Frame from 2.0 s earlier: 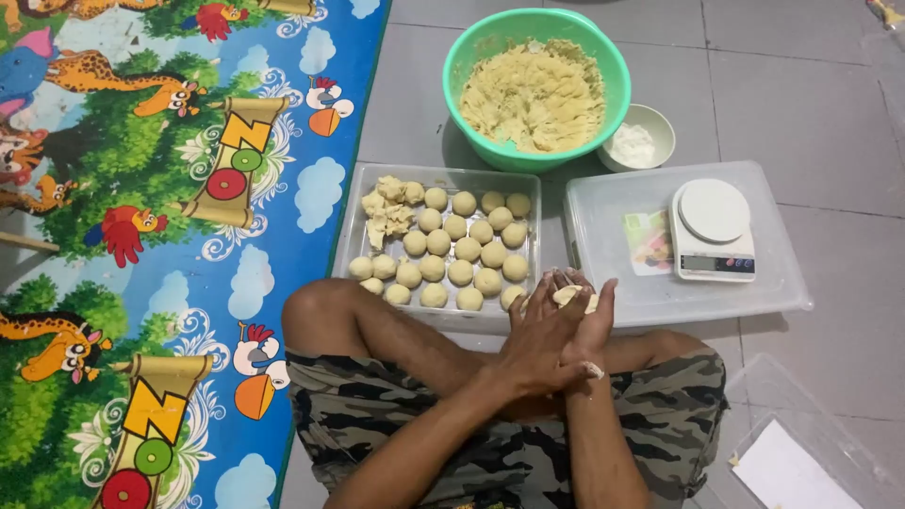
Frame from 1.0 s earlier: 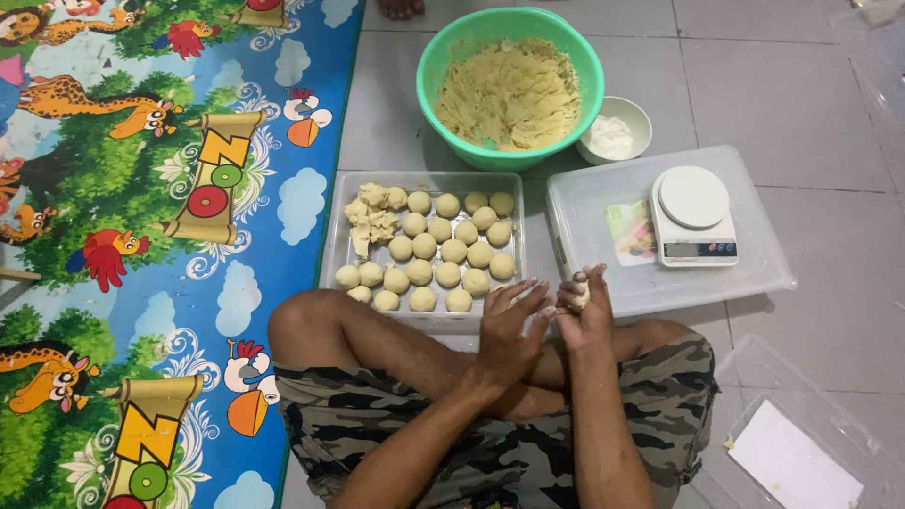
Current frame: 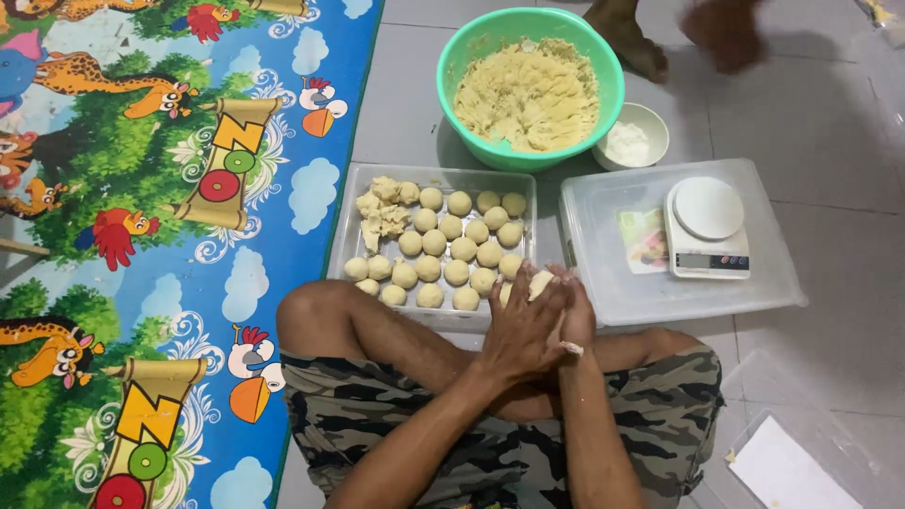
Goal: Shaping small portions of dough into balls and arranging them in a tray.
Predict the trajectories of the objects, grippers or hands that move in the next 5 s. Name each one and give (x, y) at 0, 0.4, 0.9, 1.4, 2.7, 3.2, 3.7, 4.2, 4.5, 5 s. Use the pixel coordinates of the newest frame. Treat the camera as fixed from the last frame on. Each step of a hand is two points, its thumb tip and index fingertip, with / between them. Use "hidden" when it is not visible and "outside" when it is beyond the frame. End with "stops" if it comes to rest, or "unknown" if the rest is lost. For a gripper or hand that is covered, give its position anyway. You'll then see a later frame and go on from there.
pale yellow dough portion: (540, 286) (542, 281) (543, 275) (545, 280) (541, 282) (570, 274) (526, 282) (527, 279) (519, 277) (514, 269)
left hand: (580, 348)/(568, 282) (573, 348)/(564, 281) (556, 330)/(528, 260) (499, 281)/(497, 240) (556, 319)/(525, 251) (527, 283)/(506, 250) (511, 277)/(500, 244) (530, 286)/(523, 259) (515, 278)/(515, 265) (514, 280)/(512, 260)
right hand: (570, 271)/(551, 262) (555, 275)/(559, 260) (554, 280)/(560, 269) (554, 277)/(558, 265) (534, 282)/(539, 273) (578, 273)/(578, 264) (555, 275)/(537, 269) (568, 276)/(538, 269) (567, 275)/(533, 267) (535, 279)/(520, 259)

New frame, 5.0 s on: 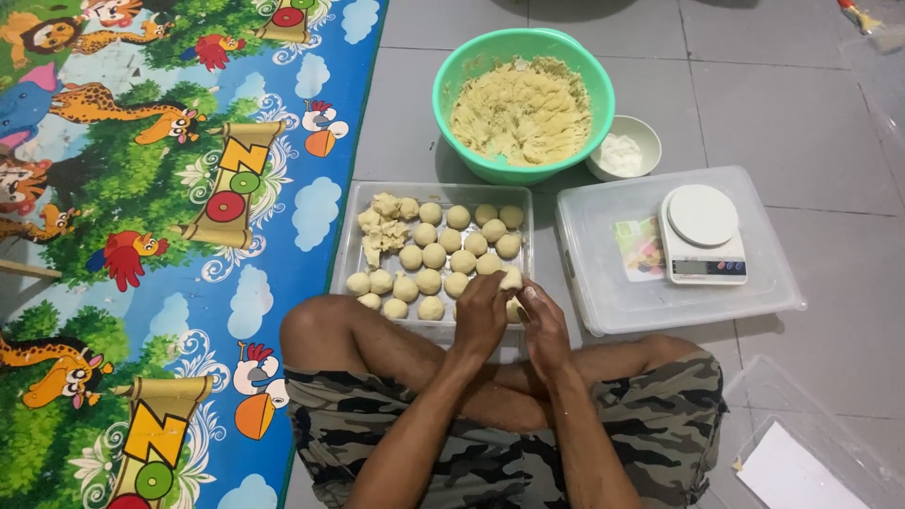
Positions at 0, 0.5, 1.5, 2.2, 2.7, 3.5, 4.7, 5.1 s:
pale yellow dough portion: (511, 281) (516, 282) (515, 304) (516, 327) (509, 301) (516, 310) (510, 315) (512, 318)
left hand: (511, 292)/(509, 272) (512, 285)/(518, 273) (523, 299)/(505, 258) (468, 274)/(469, 260) (518, 292)/(527, 295) (503, 287)/(512, 314) (508, 300)/(517, 287) (504, 295)/(519, 306)
right hand: (531, 291)/(516, 271) (519, 306)/(530, 269) (552, 287)/(530, 273) (534, 291)/(531, 326) (515, 302)/(505, 276) (559, 297)/(540, 274) (545, 291)/(550, 271) (527, 293)/(525, 268)

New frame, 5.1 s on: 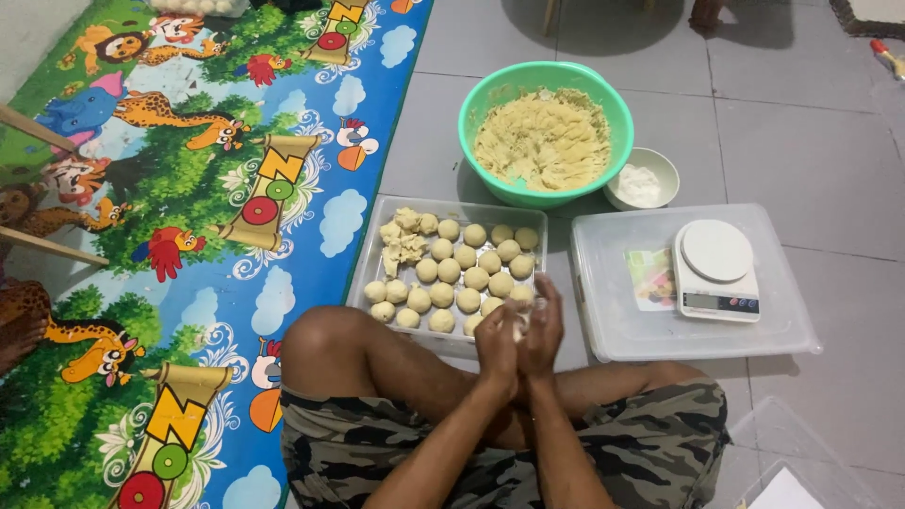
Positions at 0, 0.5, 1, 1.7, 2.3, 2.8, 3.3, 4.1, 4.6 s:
pale yellow dough portion: (519, 324) (484, 320) (496, 310) (529, 315) (537, 321) (531, 336) (531, 342) (624, 396) (518, 369)
left hand: (512, 301)/(526, 313) (443, 288)/(454, 270) (516, 304)/(529, 298) (538, 303)/(541, 287) (544, 310)/(514, 286) (543, 329)/(548, 314) (547, 325)/(546, 310) (518, 367)/(484, 376) (316, 363)/(296, 400)
right hand: (534, 300)/(535, 277) (472, 317)/(463, 309) (496, 300)/(490, 280) (555, 299)/(553, 280) (567, 307)/(566, 283) (545, 309)/(542, 288) (550, 325)/(535, 320) (623, 372)/(630, 360) (512, 352)/(515, 339)

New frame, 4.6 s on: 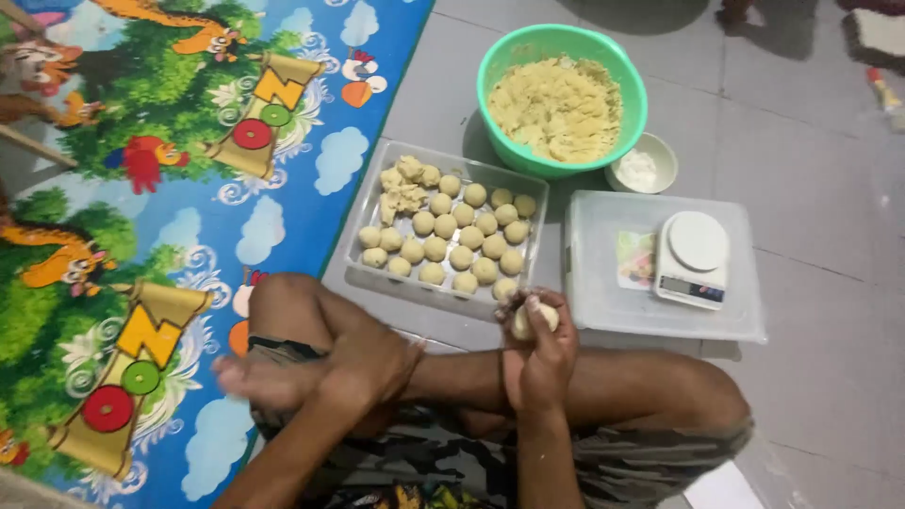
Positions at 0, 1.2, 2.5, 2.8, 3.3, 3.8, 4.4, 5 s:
pale yellow dough portion: (533, 321) (444, 285) (468, 262) (476, 252) (520, 265) (503, 261) (568, 249) (463, 245)
left hand: (334, 296)/(311, 329) (430, 257)/(455, 264) (467, 238)/(474, 244) (451, 239)/(483, 246) (459, 235)/(474, 234) (362, 190)/(378, 191) (368, 203)/(378, 207) (362, 203)/(372, 206)
right hand: (530, 305)/(534, 294) (451, 271)/(458, 250) (476, 245)/(506, 213) (472, 248)/(491, 225) (516, 251)/(508, 264) (503, 256)/(511, 246) (567, 223)/(562, 246) (457, 259)/(458, 230)

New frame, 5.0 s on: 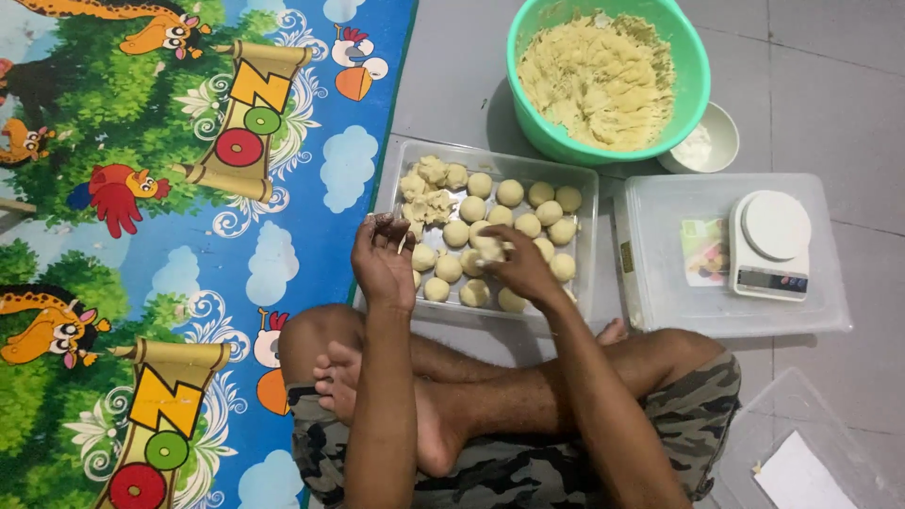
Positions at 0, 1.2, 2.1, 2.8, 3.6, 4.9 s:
pale yellow dough portion: (489, 250) (425, 193) (437, 196) (445, 177) (484, 112) (531, 269)
left hand: (370, 220)/(382, 221) (361, 222)/(370, 225) (370, 223)/(376, 225) (373, 219)/(378, 220) (385, 215)/(394, 215) (416, 237)/(419, 225)
right hand: (484, 267)/(480, 232) (414, 208)/(421, 200) (441, 198)/(441, 184) (451, 170)/(447, 158) (511, 109)/(503, 85) (517, 279)/(515, 265)

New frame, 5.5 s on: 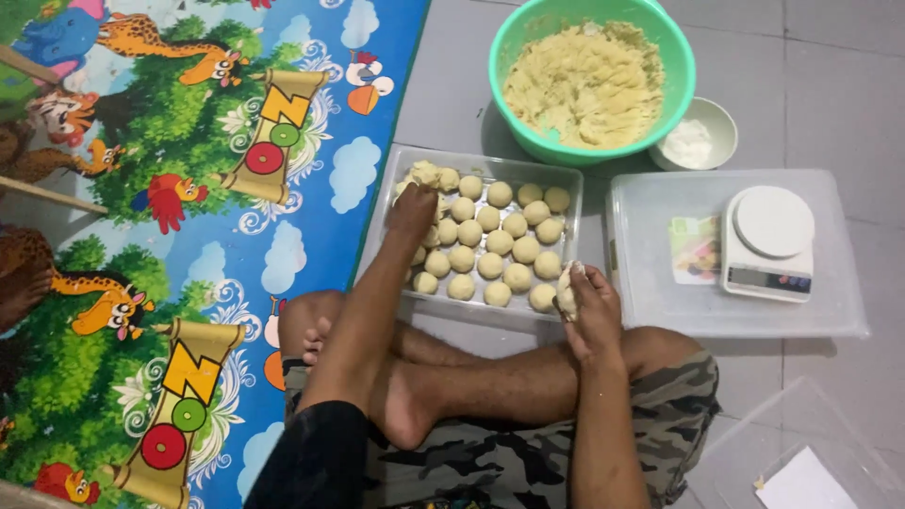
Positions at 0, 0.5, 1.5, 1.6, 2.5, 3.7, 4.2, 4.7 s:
pale yellow dough portion: (568, 293) (557, 279) (518, 274) (516, 277) (511, 284) (518, 281) (513, 276) (483, 272)
left hand: (432, 212)/(428, 200) (456, 206)/(462, 190) (496, 265)/(521, 260) (486, 262)/(515, 256) (488, 244)/(503, 283) (504, 259)/(531, 262) (490, 248)/(501, 287) (443, 254)/(470, 237)
right hand: (577, 264)/(575, 270) (587, 252)/(571, 263) (514, 258)/(523, 232) (513, 276)/(521, 230) (531, 261)/(527, 246) (512, 270)/(528, 235) (531, 264)/(524, 250) (481, 277)/(482, 278)

